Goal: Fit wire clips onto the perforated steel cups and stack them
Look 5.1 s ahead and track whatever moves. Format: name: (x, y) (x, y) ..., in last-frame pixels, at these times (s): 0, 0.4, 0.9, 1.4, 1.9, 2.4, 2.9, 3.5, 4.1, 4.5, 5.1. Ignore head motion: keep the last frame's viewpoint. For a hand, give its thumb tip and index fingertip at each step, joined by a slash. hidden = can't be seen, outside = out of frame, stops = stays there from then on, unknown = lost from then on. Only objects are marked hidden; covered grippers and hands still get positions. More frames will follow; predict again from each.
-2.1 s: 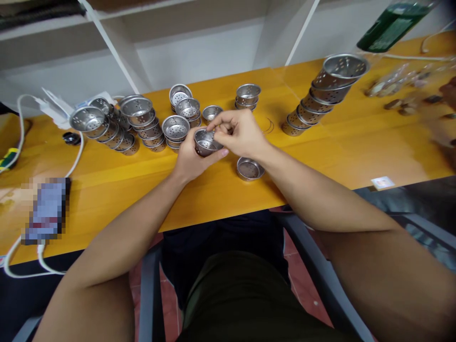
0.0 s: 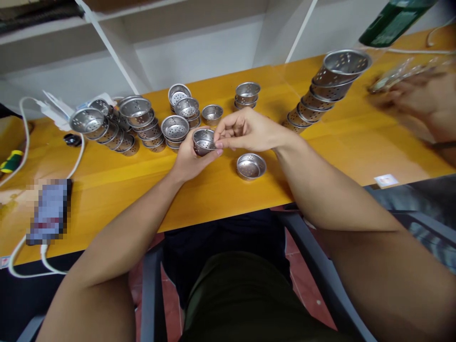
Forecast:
thin wire clip: (213, 143) (213, 131) (211, 134) (208, 130) (205, 129) (211, 137) (206, 133) (207, 134) (208, 133) (204, 138) (202, 139)
left hand: (222, 154)/(209, 130) (217, 148)/(201, 122) (221, 152)/(202, 123) (222, 149)/(200, 123) (217, 147)/(195, 121) (224, 151)/(202, 124) (222, 150)/(202, 125) (221, 148)/(198, 121) (220, 147)/(197, 119) stops
right hand: (212, 156)/(214, 144) (211, 135)/(209, 132) (208, 149)/(207, 138) (210, 132)/(203, 137) (208, 132)/(199, 136) (206, 133)/(211, 129) (201, 136)/(204, 132) (207, 138)/(205, 137) (208, 140)/(206, 138) (203, 139)/(201, 143) (203, 143)/(198, 145)

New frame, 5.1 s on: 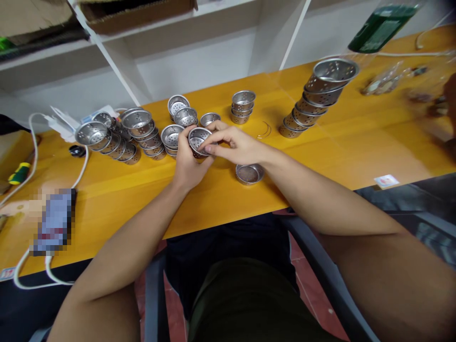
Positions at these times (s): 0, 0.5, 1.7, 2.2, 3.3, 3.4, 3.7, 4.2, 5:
perforated steel cup: (200, 142) (204, 144) (209, 115) (206, 116) (210, 115) stops
perforated steel cup: (249, 173) (249, 173) (249, 173) (249, 173) (217, 151) (217, 150) (214, 148) (210, 145) (211, 147)
left hand: (219, 154)/(194, 127) (224, 156)/(200, 131) (222, 163)/(218, 146) (225, 165)/(220, 146) (228, 168)/(208, 130) (228, 167)/(208, 131) (225, 164)/(205, 129) (221, 159)/(202, 131) (222, 161)/(202, 130)
right hand: (202, 151)/(198, 153) (209, 147)/(213, 152) (203, 127)/(202, 97) (200, 130)/(197, 105) (235, 144)/(234, 145) (234, 146)/(233, 145) (232, 148)/(230, 146) (236, 143)/(236, 143) (235, 138)/(237, 137)

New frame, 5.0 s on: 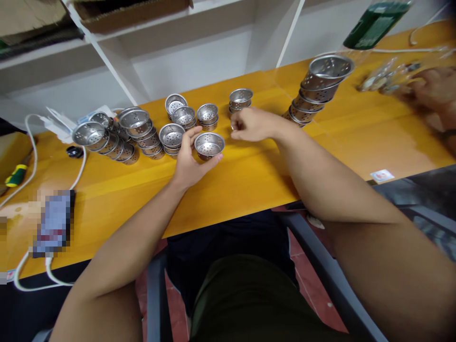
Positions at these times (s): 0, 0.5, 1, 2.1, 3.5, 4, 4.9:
perforated steel cup: (209, 145) (206, 145) (207, 146) (206, 146) (204, 148) (199, 143) (205, 102)
thin wire clip: (232, 129) (220, 115) (211, 132) (208, 136) (210, 149) (207, 141) hidden
left hand: (221, 159)/(200, 129) (218, 157)/(205, 132) (220, 159)/(203, 132) (225, 160)/(203, 135) (222, 159)/(207, 137) (216, 154)/(195, 129) (222, 161)/(209, 137)
right hand: (233, 136)/(235, 135) (213, 118)/(224, 125) (204, 138)/(213, 138) (200, 137)/(202, 134) (208, 158)/(215, 149) (210, 147)/(208, 145) (196, 120)/(201, 110)

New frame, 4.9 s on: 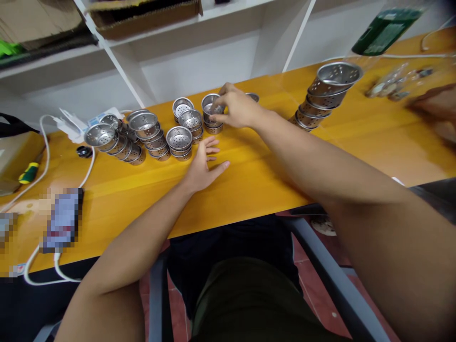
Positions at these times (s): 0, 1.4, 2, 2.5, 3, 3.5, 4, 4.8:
perforated steel cup: (253, 98) hidden (247, 106) (225, 150) (228, 147) (226, 148) (228, 153) (242, 125)
perforated steel cup: hidden hidden (244, 117) (220, 161) (223, 159) (222, 159) (218, 161) (223, 156)
perforated steel cup: hidden hidden (243, 125) (216, 167) (219, 164) (218, 165) (215, 168) (212, 167)
left hand: (228, 164)/(215, 139) (228, 165)/(221, 145) (228, 166)/(222, 146) (233, 169)/(221, 142) (233, 166)/(227, 143) (232, 165)/(224, 143) (233, 172)/(222, 154) (237, 174)/(226, 147)
right hand: (203, 123)/(207, 112) (207, 108)/(218, 103) (237, 120)/(245, 101) (223, 171)/(215, 141) (230, 169)/(224, 141) (228, 167)/(221, 143) (214, 157)/(212, 150) (223, 137)/(222, 112)

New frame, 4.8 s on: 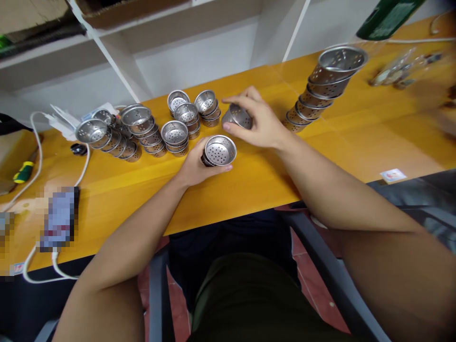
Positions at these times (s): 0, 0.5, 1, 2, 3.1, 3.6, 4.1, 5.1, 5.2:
perforated steel cup: (237, 118) (232, 129) stops
perforated steel cup: (219, 151) (219, 151) (219, 150) (209, 140) (211, 144) (208, 145) stops
thin wire clip: hidden hidden hidden (235, 116) (213, 133) (217, 140) (214, 144) (207, 143) hidden
left hand: (234, 169)/(223, 142) (233, 166)/(221, 142) (232, 166)/(219, 140) (219, 156)/(205, 129) (228, 161)/(207, 134) (220, 151)/(210, 138) (226, 157)/(210, 135) (224, 159)/(201, 127) (225, 161)/(202, 126)
right hand: (219, 131)/(219, 106) (227, 131)/(230, 107) (257, 135)/(256, 137) (224, 120)/(230, 120) (213, 136)/(211, 134) (212, 143)/(216, 142) (214, 155)/(219, 143) (210, 160)/(202, 148) (210, 161)/(202, 138)

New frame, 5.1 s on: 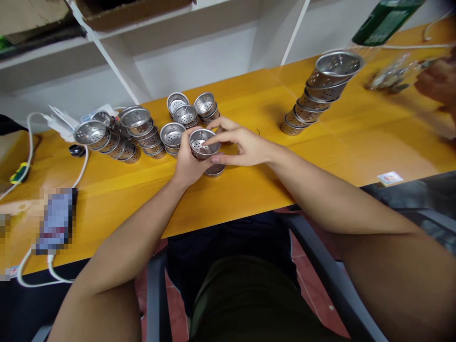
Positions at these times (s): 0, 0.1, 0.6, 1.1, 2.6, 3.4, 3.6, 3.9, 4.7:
perforated steel cup: (204, 143) (206, 144) (202, 89) (205, 96) stops
perforated steel cup: (215, 169) (215, 169) (215, 169) (207, 165) (212, 150) (214, 147) (211, 146) (210, 144) (207, 142)
thin wire clip: (259, 132) (259, 132) (259, 132) hidden hidden hidden hidden (240, 121) (214, 129)
left hand: (223, 160)/(200, 129) (224, 163)/(201, 128) (225, 160)/(217, 144) (231, 173)/(223, 151) (219, 162)/(209, 137) (218, 160)/(208, 135) (218, 159)/(204, 131) (219, 156)/(205, 133) (222, 155)/(203, 130)
right hand: (209, 162)/(201, 149) (209, 162)/(201, 140) (195, 103)/(199, 86) (200, 109)/(201, 89) (254, 155)/(255, 156) (249, 158)/(249, 159) (245, 157)/(249, 156) (237, 126)/(236, 122) (204, 132)/(210, 132)

